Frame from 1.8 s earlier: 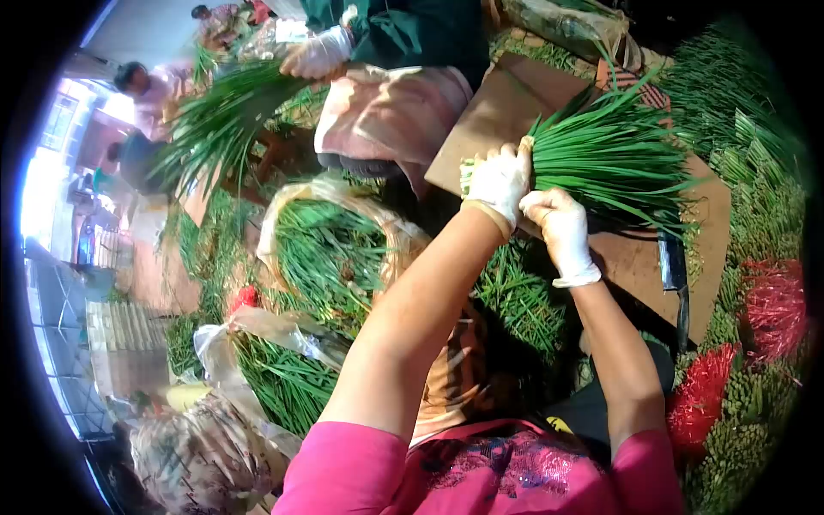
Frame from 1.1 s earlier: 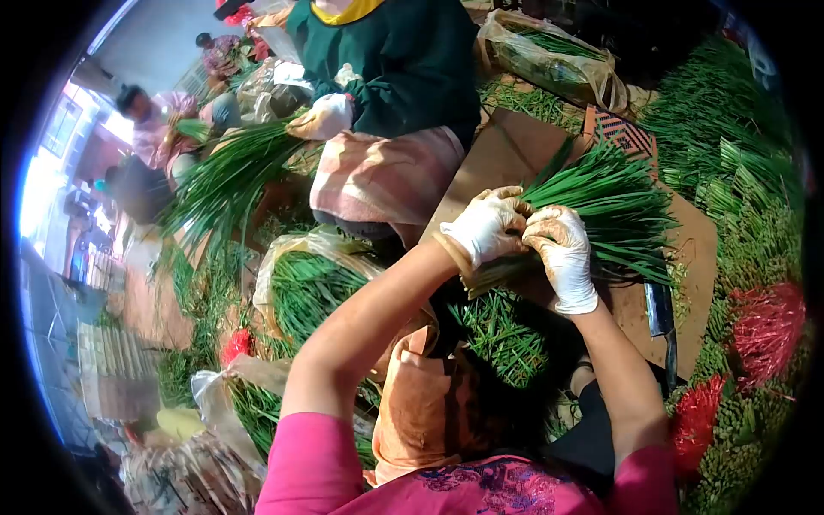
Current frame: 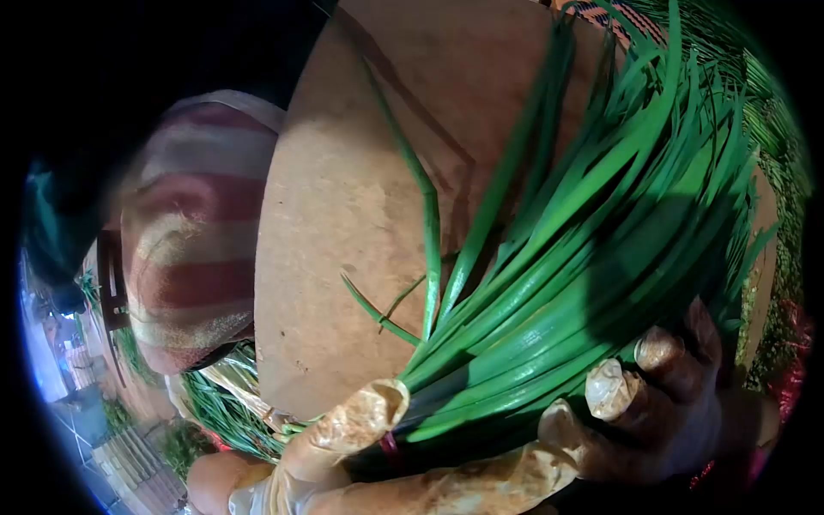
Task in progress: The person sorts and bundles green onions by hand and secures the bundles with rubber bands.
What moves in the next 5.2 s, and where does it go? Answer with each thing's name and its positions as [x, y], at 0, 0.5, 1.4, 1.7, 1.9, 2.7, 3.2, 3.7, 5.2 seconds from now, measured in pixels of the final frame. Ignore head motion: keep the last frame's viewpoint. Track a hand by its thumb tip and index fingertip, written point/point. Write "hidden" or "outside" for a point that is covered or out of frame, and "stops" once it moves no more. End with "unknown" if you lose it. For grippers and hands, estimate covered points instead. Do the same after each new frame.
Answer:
tied bundle of green onions: [579, 290] [564, 328] hidden [709, 421] [724, 461] [702, 420] [710, 447] [736, 430] outside
red tie band: [390, 448] [412, 503] outside outside outside [530, 508] outside outside outside
left hand: outside/[487, 502] outside unknown
right hand: [576, 420]/[561, 418] [556, 429]/[546, 403] outside outside outside [528, 513]/outside unknown

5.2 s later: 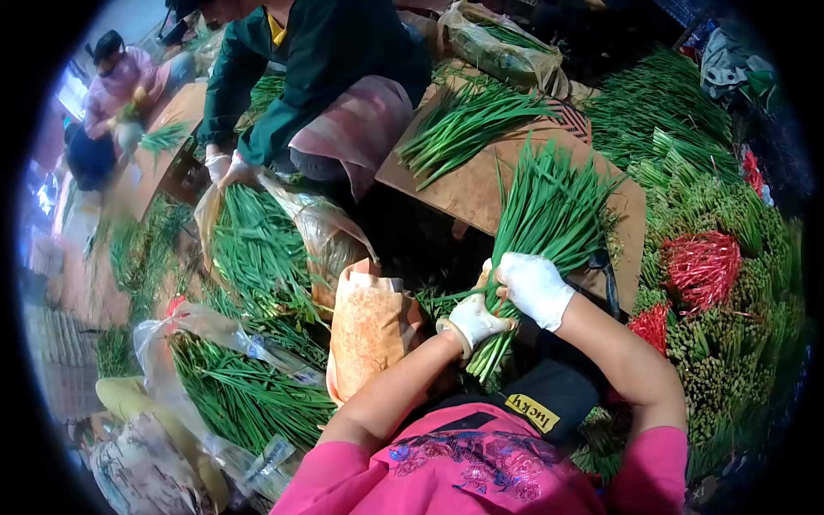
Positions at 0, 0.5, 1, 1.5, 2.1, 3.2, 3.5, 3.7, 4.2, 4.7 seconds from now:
tied bundle of green onions: [534, 245] [511, 241] [519, 223] [509, 238] [479, 240] [510, 238] [507, 241] [504, 240] [488, 232] [516, 214]
red tie band: [496, 309] [494, 310] [497, 322] [497, 339] [493, 334] [493, 360] [491, 359] [492, 354] [491, 343] [482, 338]
single green onion stalk: hidden hidden hidden hidden hidden hidden hidden [599, 195] [736, 154] [691, 212]
left hand: [512, 324]/[495, 274] [496, 299]/[503, 293] [490, 250]/[490, 240] [470, 251]/[481, 251] [448, 242]/[469, 244] [482, 259]/[497, 261] [478, 259]/[494, 262] [472, 252]/[489, 255] [452, 241]/[468, 242] [496, 266]/[496, 251]
right hand: [500, 291]/[505, 279] [575, 253]/[568, 263] [562, 257]/[561, 256] [596, 249]/[595, 244] [608, 302]/[600, 285] [575, 178]/[583, 159] [572, 205]/[578, 191] [585, 183]/[583, 181] unknown

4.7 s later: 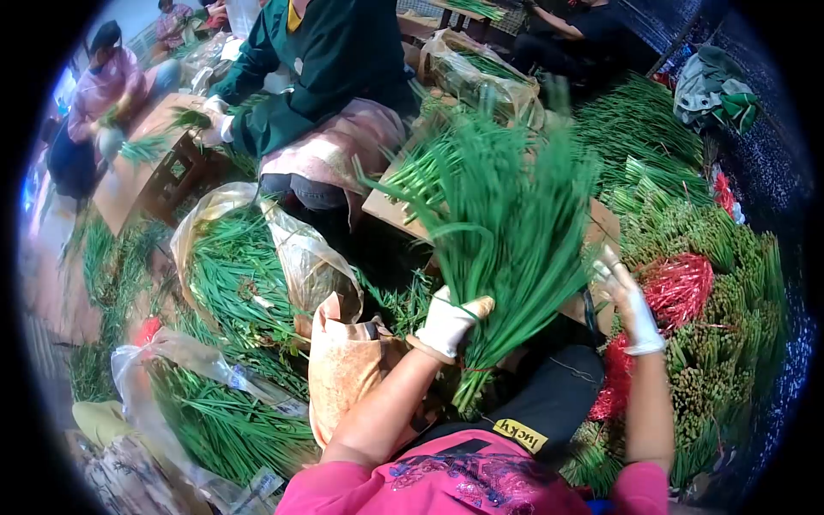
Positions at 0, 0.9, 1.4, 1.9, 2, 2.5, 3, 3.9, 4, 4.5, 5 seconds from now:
tied bundle of green onions: [509, 251] [461, 272] [456, 329] [495, 237] [473, 221] [485, 228] [477, 234] [478, 233] [483, 229] [502, 239] [666, 299]
red tie band: [478, 368] [496, 376] [491, 270] [531, 218] hidden hidden hidden hidden hidden hidden hidden
cleaver: [571, 263] [571, 263] [571, 263] [571, 262] [564, 265] [586, 241] [573, 252] [549, 252] [557, 241] [582, 244] [582, 244]
single green onion stalk: [666, 238] [593, 306] stops
left hand: [489, 301]/[488, 286] [420, 287]/[443, 272] [52, 307]/[55, 250] [540, 213]/[533, 163] [534, 244]/[527, 184] [564, 254]/[554, 222] [563, 266]/[547, 238] [565, 265]/[550, 235] [563, 263]/[557, 216] [532, 268]/[556, 212] [667, 328]/[679, 196]
right hand: [604, 285]/[606, 255] [527, 334]/[507, 302] [476, 316]/[441, 304] [583, 288]/[598, 266] [584, 302]/[597, 285] [599, 278]/[600, 269] [592, 294]/[597, 284] [555, 288]/[551, 288] [571, 275]/[570, 271] [581, 309]/[592, 288] [696, 320]/[712, 239]

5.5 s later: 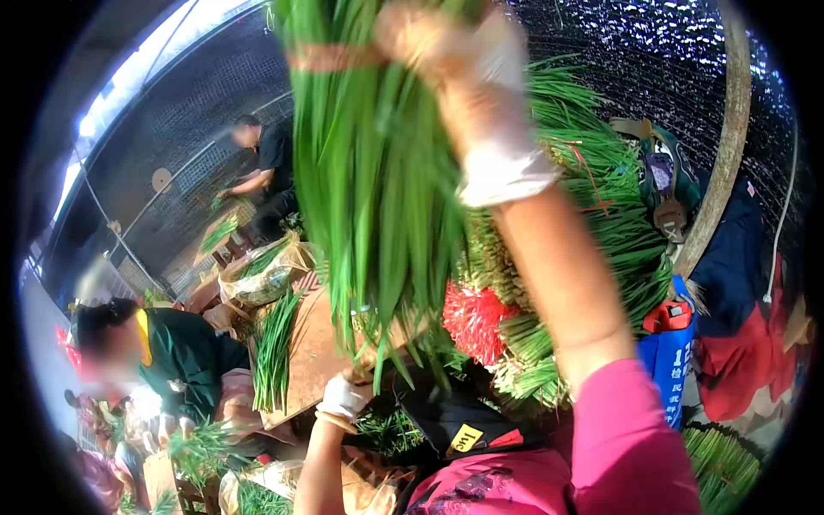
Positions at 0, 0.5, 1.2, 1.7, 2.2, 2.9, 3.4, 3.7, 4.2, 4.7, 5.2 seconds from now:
tied bundle of green onions: [373, 154] [525, 93] [512, 154] [512, 154] hidden hidden hidden hidden hidden hidden hidden
red tie band: [335, 58] [483, 123] [525, 149] hidden hidden hidden hidden hidden hidden hidden hidden
left hand: [370, 386]/[365, 368] [355, 391]/[352, 376] [349, 411]/[346, 397] [269, 469]/[257, 454] outside outside outside outside outside outside outside
right hand: [355, 34]/outside [506, 135]/[480, 89] [537, 140]/[530, 115] [497, 135]/[489, 133] [326, 305]/[316, 303] outside outside outside outside outside outside

